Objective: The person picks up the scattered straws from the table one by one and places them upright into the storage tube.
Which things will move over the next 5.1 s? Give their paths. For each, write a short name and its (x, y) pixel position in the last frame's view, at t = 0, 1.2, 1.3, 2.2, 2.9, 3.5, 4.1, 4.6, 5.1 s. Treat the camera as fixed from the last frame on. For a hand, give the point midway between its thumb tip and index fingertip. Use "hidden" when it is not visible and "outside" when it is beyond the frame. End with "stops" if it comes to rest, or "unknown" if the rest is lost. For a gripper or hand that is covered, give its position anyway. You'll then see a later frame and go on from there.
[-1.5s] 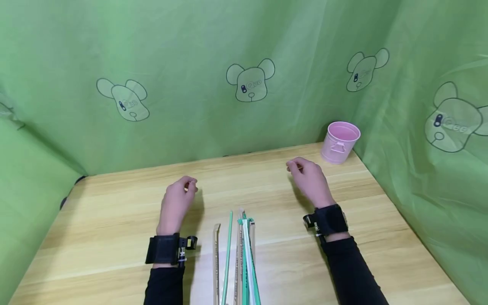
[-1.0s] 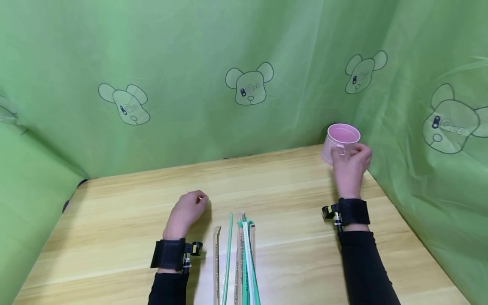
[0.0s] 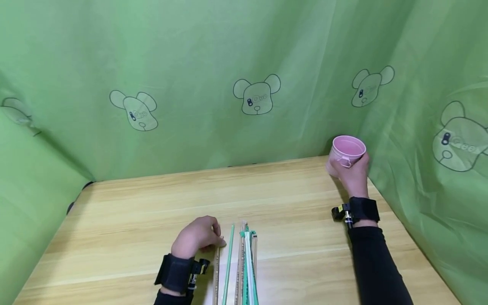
pink storage cup: (345, 155) (285, 167) (275, 171) (244, 193) stops
brown paper-wrapped straw: (217, 274) (216, 275) (217, 275) (217, 264) (209, 214) (207, 185) (218, 185) (227, 184) (237, 185)
left hand: (223, 240) (222, 238) (222, 236) (215, 213) (186, 181) (167, 176) (190, 175) (210, 178) (224, 183)
right hand: (350, 155) (289, 167) (280, 171) (249, 191) (253, 192) (266, 204) (268, 206) (269, 203) (266, 213)

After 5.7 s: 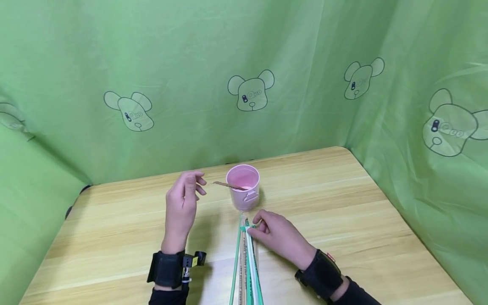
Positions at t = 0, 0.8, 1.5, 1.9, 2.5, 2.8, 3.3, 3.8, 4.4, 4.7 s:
green paper-wrapped straw: (255, 267) (264, 270) (277, 265) (275, 259) (270, 217) (273, 188) (276, 166) (264, 174) (257, 180) (258, 180)
white paper-wrapped straw: (252, 267) (260, 269) (275, 266) (270, 264) stops
left hand: (201, 175) (222, 194) (228, 208) (230, 209) (230, 209) (231, 213) (234, 218) (240, 222) (240, 226) (241, 228)
right hand: (253, 227) (248, 233) (254, 231) (254, 225) (269, 191) (285, 168) (292, 156) (273, 167) (269, 167) (275, 165)

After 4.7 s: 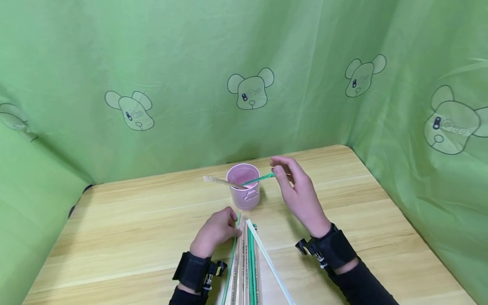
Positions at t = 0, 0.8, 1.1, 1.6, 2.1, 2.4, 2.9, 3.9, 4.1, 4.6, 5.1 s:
thin light green straw: (231, 260) (227, 253) (221, 249) (213, 239) (212, 216) (210, 204) (199, 179) (218, 178) (225, 181) (231, 182) (232, 183)
left hand: (241, 227) (237, 228) (229, 223) (224, 208) (217, 190) (212, 180) (195, 172) (214, 176) (222, 178) (230, 182) (232, 182)
right hand: (275, 164) (283, 163) (281, 166) (275, 184) (266, 198) (266, 200) (265, 201) (261, 209) (261, 211) (259, 214) (257, 216)

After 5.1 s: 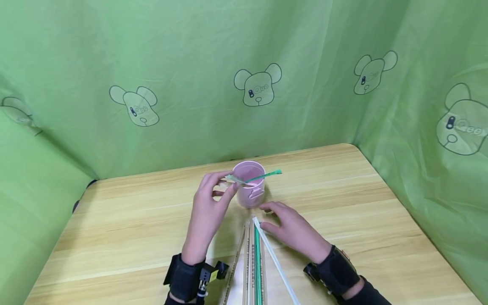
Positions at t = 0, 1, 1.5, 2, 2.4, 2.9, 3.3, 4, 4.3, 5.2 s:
white paper-wrapped straw: (276, 261) (287, 262) (294, 250) (286, 227) (281, 206) (280, 190) (281, 182) (280, 168) (274, 168) (256, 178)
left hand: (238, 180) (216, 172) (228, 193) (237, 210) (242, 217) (245, 222) (246, 225) (246, 228) (247, 229) (248, 232)
right hand: (262, 215) (262, 225) (267, 219) (267, 213) (271, 202) (276, 190) (280, 182) (292, 164) (284, 163) (259, 179)

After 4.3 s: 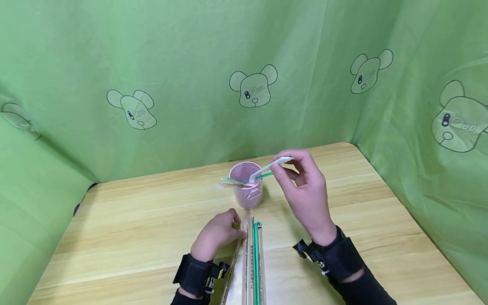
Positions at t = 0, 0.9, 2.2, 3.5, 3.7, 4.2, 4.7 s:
white paper-wrapped straw: (268, 168) (253, 178) (259, 181) stops
brown paper-wrapped straw: (233, 265) (236, 265) (238, 261) (223, 196) (222, 189) (217, 178) (235, 183)
left hand: (245, 230) (246, 232) (246, 236) (229, 182) (220, 181) (216, 181) (234, 181)
right hand: (278, 163) (256, 179) (263, 176) (278, 177) (274, 185) (268, 196) (267, 201)

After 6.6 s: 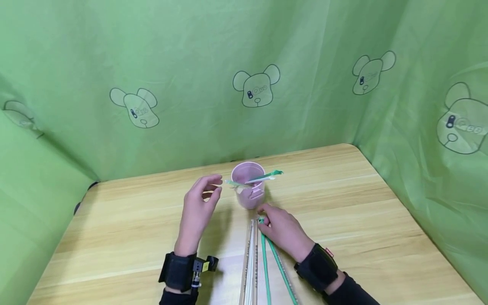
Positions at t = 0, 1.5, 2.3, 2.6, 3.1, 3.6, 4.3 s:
green paper-wrapped straw: (266, 264) (266, 255) (251, 211) (252, 209) (298, 162) (271, 175) (263, 185)
green paper-wrapped straw: (281, 268) (281, 254) stops
left hand: (223, 183) (240, 217) (242, 218) (240, 218) (241, 218) (242, 219) (245, 226)
right hand: (260, 217) (266, 204) (274, 185) (284, 175) (330, 151) (279, 172) (270, 181)

